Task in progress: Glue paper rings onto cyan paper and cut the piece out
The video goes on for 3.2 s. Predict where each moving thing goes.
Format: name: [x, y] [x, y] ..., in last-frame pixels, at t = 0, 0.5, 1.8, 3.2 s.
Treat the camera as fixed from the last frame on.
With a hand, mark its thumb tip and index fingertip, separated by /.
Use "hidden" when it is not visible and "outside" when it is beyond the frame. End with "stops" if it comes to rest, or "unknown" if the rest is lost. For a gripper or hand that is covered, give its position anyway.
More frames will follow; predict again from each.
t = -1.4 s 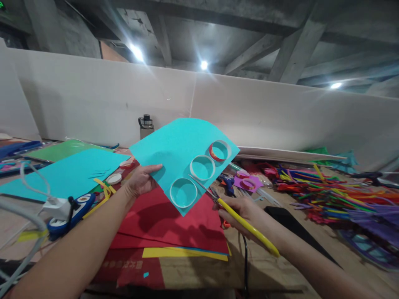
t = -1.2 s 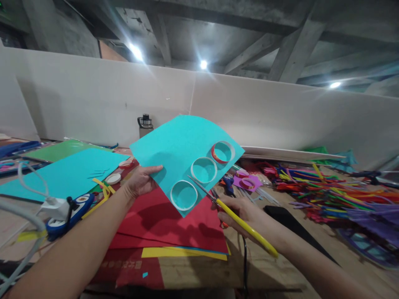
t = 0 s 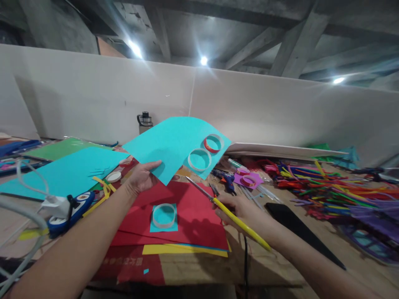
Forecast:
large cyan paper sheet with rings: [177, 145] [161, 141] [152, 131] [177, 146]
yellow-handled scissors: [223, 208] [204, 212] stops
left hand: [161, 161]/[167, 153] [159, 158]/[168, 154] [151, 156]/[158, 149] unknown
right hand: [218, 212]/[217, 219] [206, 213]/[206, 204] [197, 161]/[192, 159] [207, 160]/[209, 155]

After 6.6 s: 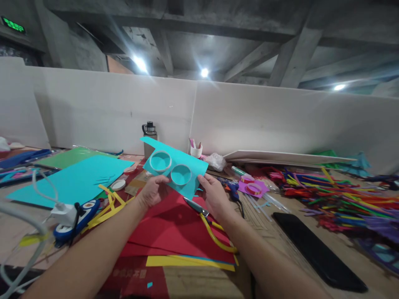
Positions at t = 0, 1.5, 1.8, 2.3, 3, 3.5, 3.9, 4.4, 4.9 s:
large cyan paper sheet with rings: [176, 165] [164, 163] [163, 162] [154, 151] [155, 160] [158, 162] stops
yellow-handled scissors: [209, 223] [214, 202] [212, 201] [196, 195] [187, 201] stops
left hand: [171, 178]/[173, 171] [154, 160]/[155, 157] [152, 159]/[154, 156] [147, 153]/[148, 148] [156, 162]/[160, 157] [159, 162]/[164, 158] stops
right hand: [197, 175]/[194, 176] [208, 208]/[201, 191] [202, 203]/[200, 200] [186, 190]/[187, 190] [176, 194]/[178, 197] [178, 194]/[178, 196] [179, 194]/[178, 196] [178, 194]/[179, 197] [180, 194]/[180, 200]

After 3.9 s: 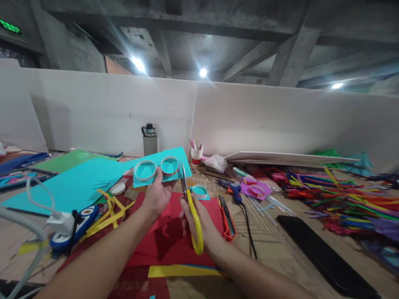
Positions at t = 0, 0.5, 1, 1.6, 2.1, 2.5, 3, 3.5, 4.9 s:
yellow-handled scissors: [191, 205] [191, 206] [191, 205] [192, 206] [192, 205] [193, 206] [193, 203] [196, 204] [199, 202]
left hand: [160, 166]/[165, 161] [160, 167]/[165, 162] [161, 167]/[165, 162] [161, 167]/[166, 163] [163, 170]/[170, 168] [164, 170]/[170, 169] [167, 171]/[174, 170] [168, 171]/[176, 172] [171, 173]/[178, 173]
right hand: [181, 199]/[180, 200] [180, 199]/[181, 202] [182, 199]/[182, 204] [182, 199]/[182, 203] [185, 196]/[182, 203] [184, 200]/[184, 206] [183, 199]/[184, 202] [187, 196]/[186, 204] [187, 196]/[187, 196]

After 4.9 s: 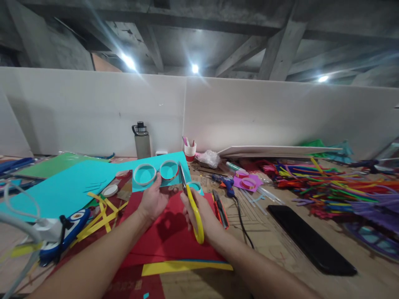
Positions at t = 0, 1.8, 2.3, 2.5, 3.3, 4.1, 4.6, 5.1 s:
left hand: [162, 172]/[170, 172] [167, 177]/[170, 176] [162, 174]/[170, 175] [171, 178]/[170, 176] unknown
right hand: [179, 194]/[180, 194] [182, 191]/[184, 194] [186, 191]/[182, 201] [180, 193]/[180, 199] [188, 192]/[188, 199] [182, 200]/[184, 207] [181, 199]/[185, 207] [184, 194]/[187, 203]

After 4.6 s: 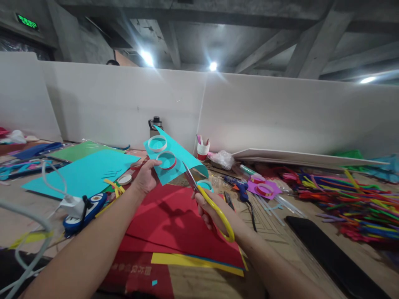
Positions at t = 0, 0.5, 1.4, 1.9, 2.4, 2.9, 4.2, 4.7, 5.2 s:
large cyan paper sheet with rings: [173, 157] [171, 155] [172, 158] [175, 160] [175, 163] [175, 164] [181, 164] stops
left hand: [163, 161]/[163, 157] [165, 163]/[162, 157] [173, 165]/[170, 154] [172, 166]/[170, 162] [186, 174]/[184, 170] [182, 172]/[184, 167] [183, 175]/[185, 167] [175, 170]/[177, 160] [171, 161]/[173, 157]
right hand: [195, 194]/[197, 202] [197, 190]/[198, 199] [198, 189]/[198, 198] [199, 189]/[196, 198] [199, 185]/[198, 194] [200, 186]/[201, 197] [201, 187]/[201, 197] [197, 192]/[200, 202] [196, 192]/[198, 201]

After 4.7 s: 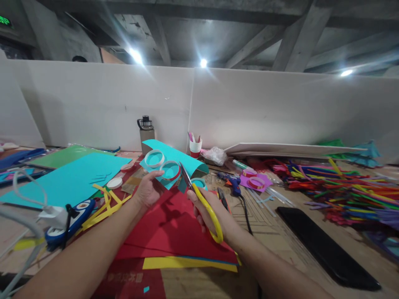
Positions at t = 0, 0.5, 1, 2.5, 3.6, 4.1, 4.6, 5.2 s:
yellow-handled scissors: [200, 198] [199, 198] [199, 197] [195, 201] [195, 205] stops
left hand: [165, 171]/[167, 160] [161, 162]/[162, 158] [163, 163]/[164, 157] [159, 167]/[161, 162] [156, 171]/[160, 166] [155, 157]/[162, 158] [153, 156]/[157, 153] [158, 160]/[161, 158]
right hand: [187, 192]/[192, 202] [186, 192]/[190, 201] [186, 193]/[190, 200] [183, 201]/[187, 203] [182, 202]/[192, 212] [182, 203]/[190, 212] stops

